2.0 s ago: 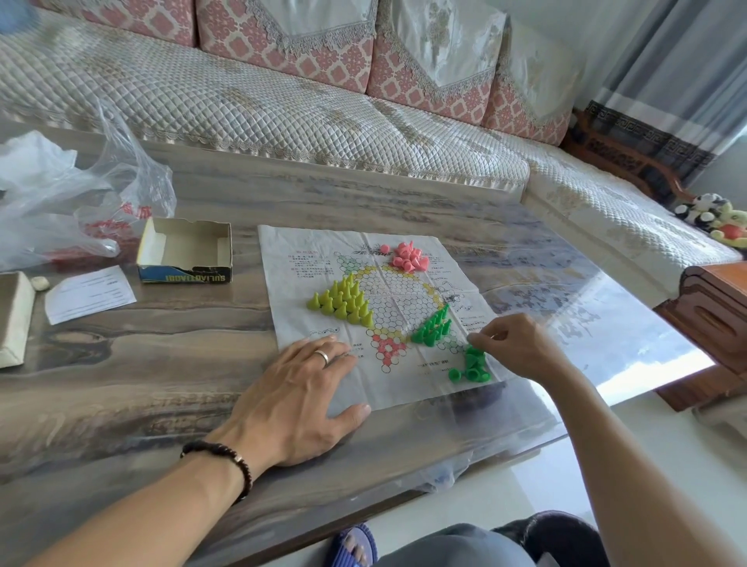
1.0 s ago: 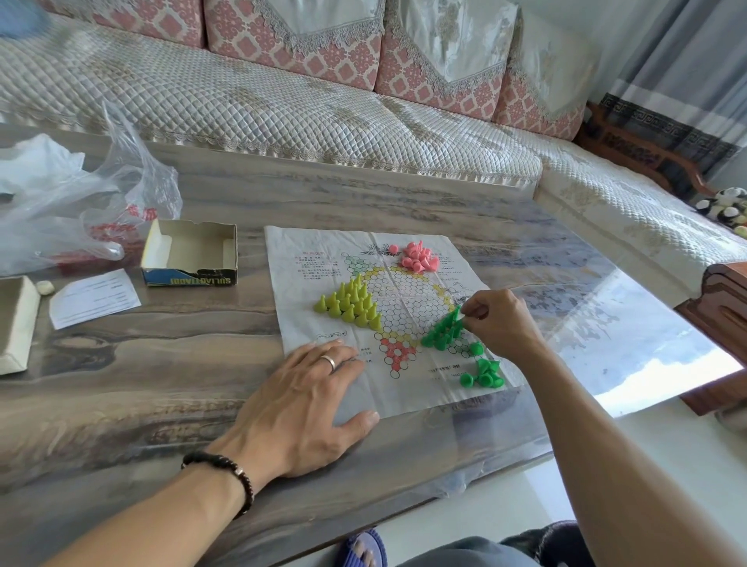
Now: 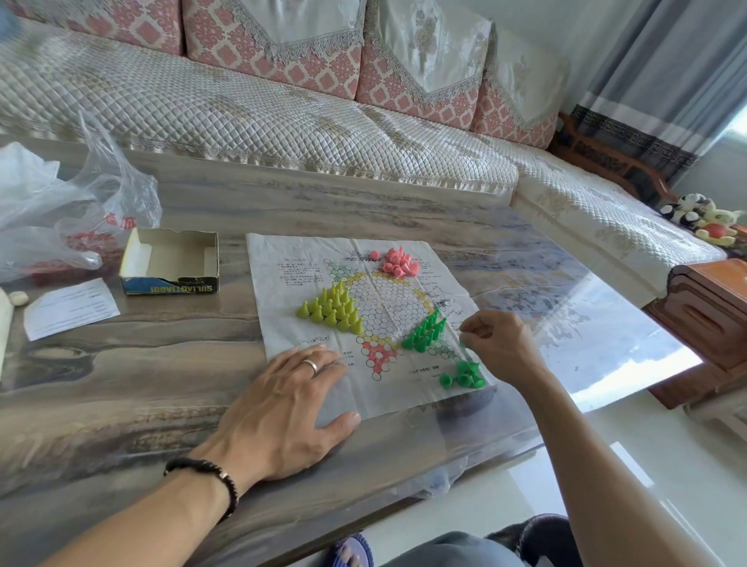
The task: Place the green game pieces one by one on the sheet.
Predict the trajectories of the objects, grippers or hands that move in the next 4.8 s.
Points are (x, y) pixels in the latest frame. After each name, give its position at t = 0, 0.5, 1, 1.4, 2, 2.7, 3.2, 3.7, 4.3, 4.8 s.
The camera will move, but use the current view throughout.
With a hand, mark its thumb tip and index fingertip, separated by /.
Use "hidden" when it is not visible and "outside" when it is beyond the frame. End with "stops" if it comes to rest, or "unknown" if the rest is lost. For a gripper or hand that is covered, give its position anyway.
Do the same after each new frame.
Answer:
green cone game piece: (463, 338) (442, 348) (434, 350) stops
green cone game piece: (446, 380) (446, 380) (446, 380) (446, 380) (446, 380) (457, 347) (446, 345) stops
green cone game piece: hidden hidden hidden hidden hidden hidden hidden (458, 366) (460, 362) (462, 329)
right hand: (463, 336)/(458, 332) (450, 343)/(442, 337) (441, 346)/(434, 338) (451, 361)/(441, 351) (450, 366)/(440, 355) (453, 343)/(460, 346) (456, 345)/(448, 343) (451, 343)/(443, 335) (457, 352)/(453, 354) (460, 332)/(465, 325)

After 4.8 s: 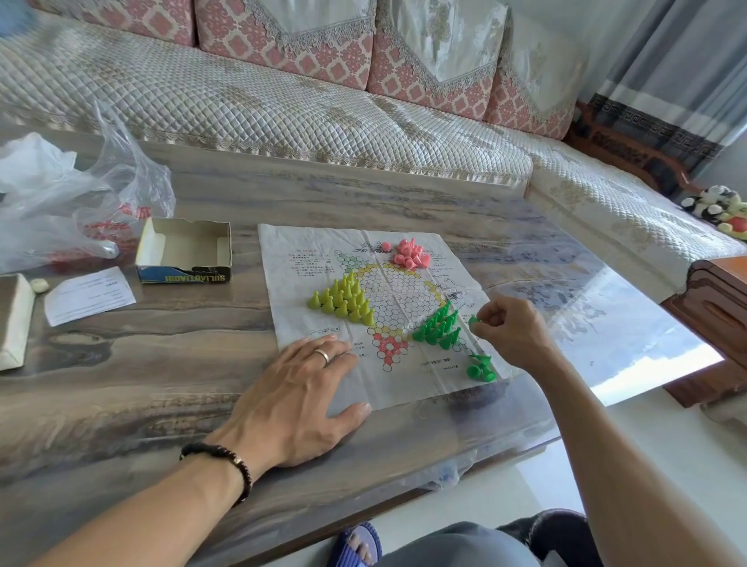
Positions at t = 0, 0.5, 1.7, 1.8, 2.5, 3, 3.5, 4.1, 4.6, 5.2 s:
green cone game piece: (474, 321) (458, 331) stops
green cone game piece: hidden hidden (485, 349) (483, 340) (462, 340) stops
green cone game piece: hidden hidden (471, 368) (471, 368) (471, 368) (467, 361) (481, 335) (462, 352) (458, 346) (457, 346)
right hand: (472, 325)/(477, 318) (468, 331)/(459, 326) (493, 351)/(475, 346) (492, 343)/(477, 339) (467, 339)/(466, 330) (470, 366)/(462, 353) (476, 340)/(473, 333) (460, 358)/(465, 353) (456, 350)/(464, 355) (479, 346)/(491, 367)

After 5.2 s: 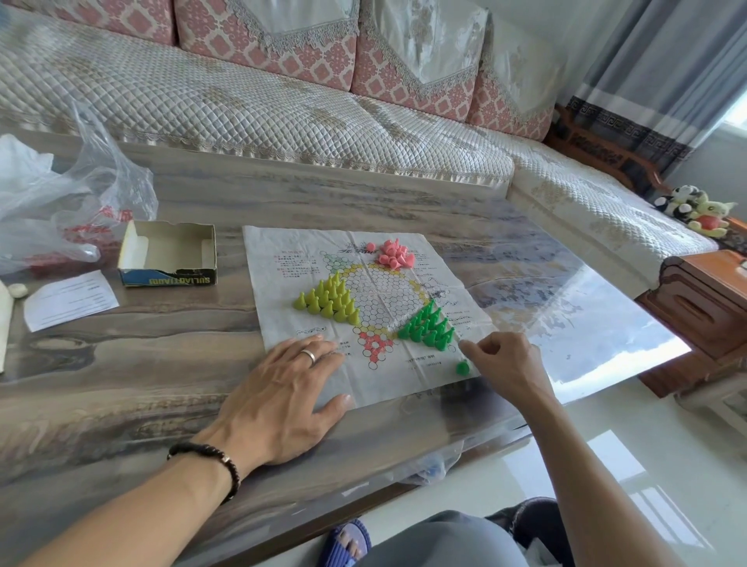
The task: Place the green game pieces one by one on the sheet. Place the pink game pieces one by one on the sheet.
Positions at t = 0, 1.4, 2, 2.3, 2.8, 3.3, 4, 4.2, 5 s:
pink cone game piece: hidden hidden hidden hidden (376, 254) (364, 264) stops
left hand: (353, 392)/(349, 346) (354, 383)/(345, 334) (302, 279)/(295, 251) (308, 314)/(292, 261) stops
right hand: (462, 342)/(473, 362) (466, 322)/(470, 307) (406, 250)/(404, 257) (376, 249)/(379, 253) (375, 249)/(377, 248) (366, 261)/(366, 249) (389, 263)/(388, 256) (392, 259)/(387, 252) (381, 267)/(377, 265)

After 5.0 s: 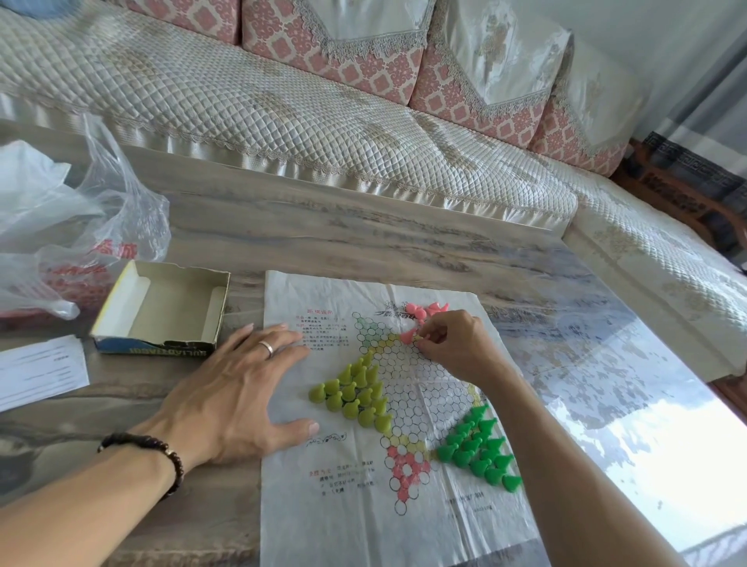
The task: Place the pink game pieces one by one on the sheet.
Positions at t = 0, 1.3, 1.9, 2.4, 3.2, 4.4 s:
pink cone game piece: hidden (440, 331) (429, 343) stops
pink cone game piece: hidden hidden hidden hidden (451, 322) (441, 354)
right hand: (424, 343)/(420, 339) (440, 340)/(440, 336) (423, 348)/(431, 341) (428, 302)/(415, 296) (456, 317)/(459, 328) (459, 331)/(457, 321)

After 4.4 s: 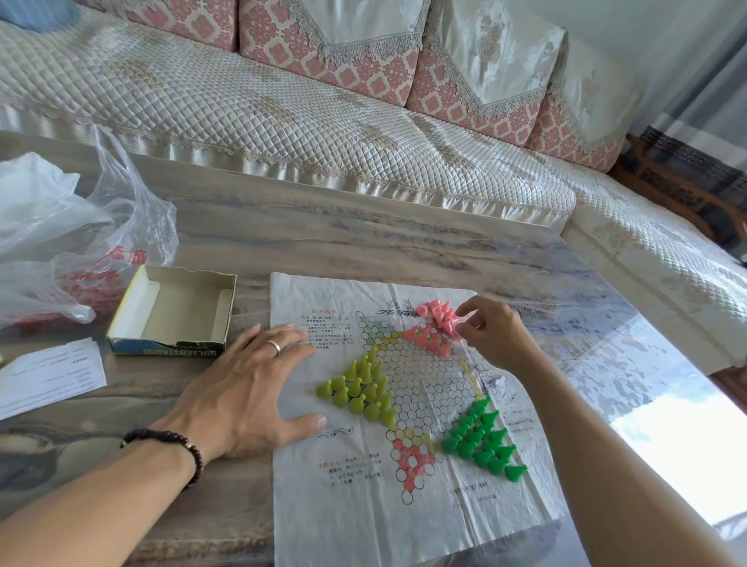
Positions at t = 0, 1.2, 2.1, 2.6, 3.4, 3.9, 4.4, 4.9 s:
pink cone game piece: (458, 329) (456, 355) stops
pink cone game piece: hidden hidden (437, 312) (443, 302) (423, 323) stops
pink cone game piece: hidden hidden hidden hidden hidden hidden (427, 306) (440, 291)
right hand: (460, 327)/(458, 318) (456, 356)/(456, 355) (433, 310)/(438, 317) (443, 299)/(447, 291) (424, 319)/(424, 324) (423, 320)/(419, 325) (422, 308)/(416, 297) (437, 288)/(438, 299)

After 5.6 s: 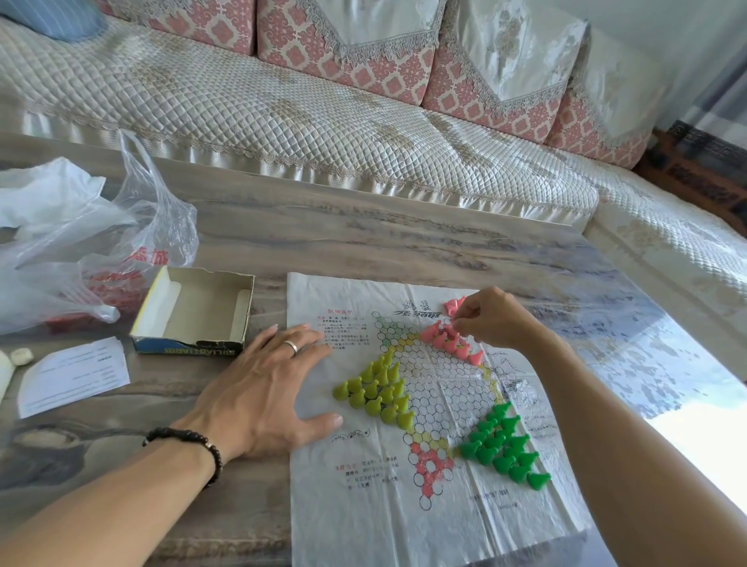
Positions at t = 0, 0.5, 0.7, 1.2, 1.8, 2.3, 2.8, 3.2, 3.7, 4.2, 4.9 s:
pink cone game piece: hidden hidden hidden (452, 306) (463, 299) (464, 334) (461, 337) stops
pink cone game piece: hidden hidden hidden hidden (478, 324) (478, 324) (478, 324) (478, 324) (483, 322) (477, 343) (477, 345)
right hand: (462, 326)/(461, 332) (458, 326)/(454, 332) (458, 327)/(454, 332) (453, 301)/(452, 305) (479, 297)/(463, 294) (469, 336)/(469, 331) (469, 331)/(463, 334) (504, 308)/(493, 306) (482, 323)/(480, 312) (475, 340)/(475, 341) (480, 325)/(474, 333)

